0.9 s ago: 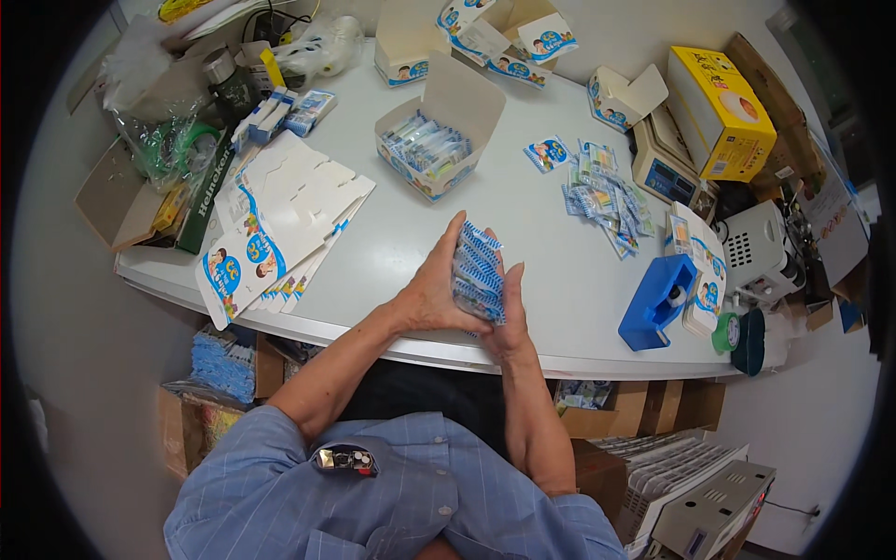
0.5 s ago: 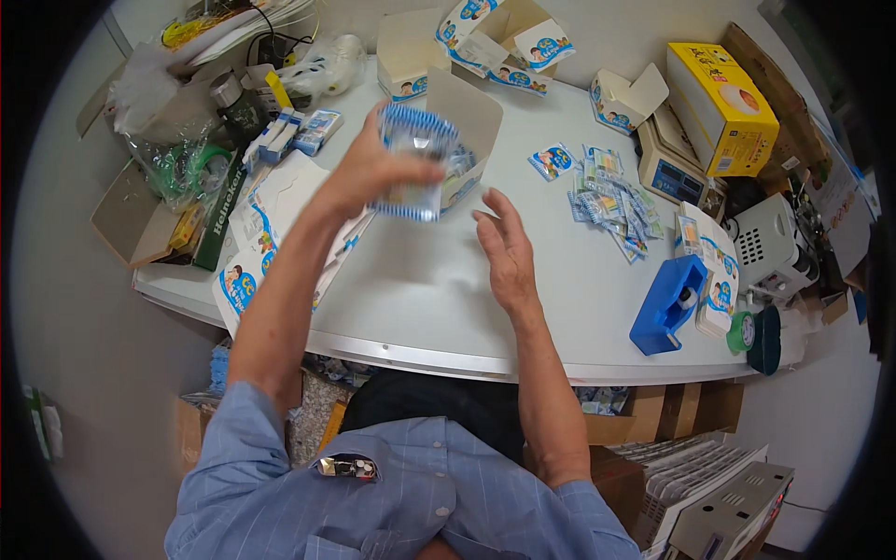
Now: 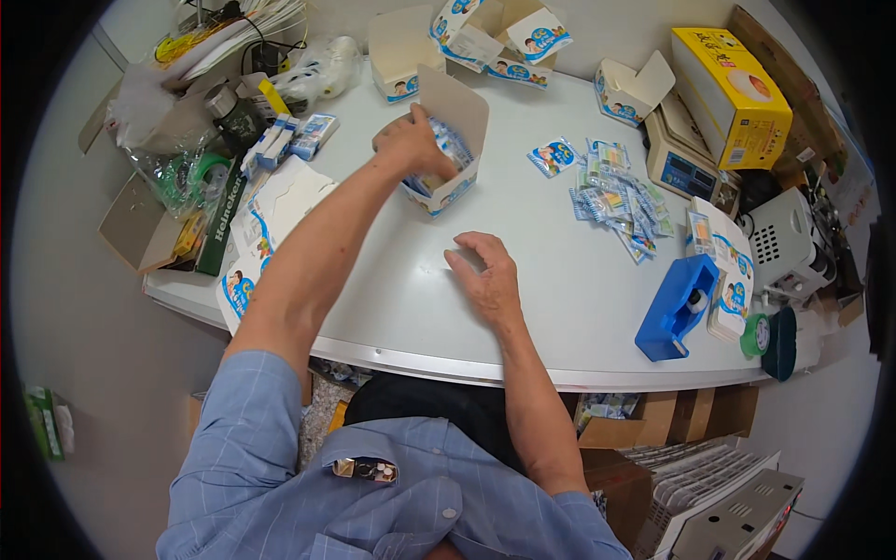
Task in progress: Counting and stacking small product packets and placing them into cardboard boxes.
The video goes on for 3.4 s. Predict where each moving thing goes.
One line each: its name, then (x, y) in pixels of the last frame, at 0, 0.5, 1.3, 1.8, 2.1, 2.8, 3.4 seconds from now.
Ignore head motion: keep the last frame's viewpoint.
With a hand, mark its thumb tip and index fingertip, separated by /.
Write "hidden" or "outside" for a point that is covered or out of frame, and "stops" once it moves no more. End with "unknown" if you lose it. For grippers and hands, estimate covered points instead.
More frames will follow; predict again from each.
white and blue cardboard box of packets: (445, 157) (441, 155) (467, 196) (464, 198) (463, 200) (468, 251) (469, 264)
left hand: (452, 178)/(411, 110) (451, 181)/(407, 107) (488, 232)/(497, 197) (487, 230)/(496, 198) (424, 169)/(425, 155) (436, 228)/(443, 217) (440, 266)/(469, 255)
right hand: (450, 257)/(461, 241) (423, 210)/(437, 188) (503, 235)/(529, 207) (491, 240)/(505, 206) (509, 207)/(512, 202) (533, 238)/(521, 238) (494, 256)/(497, 230)

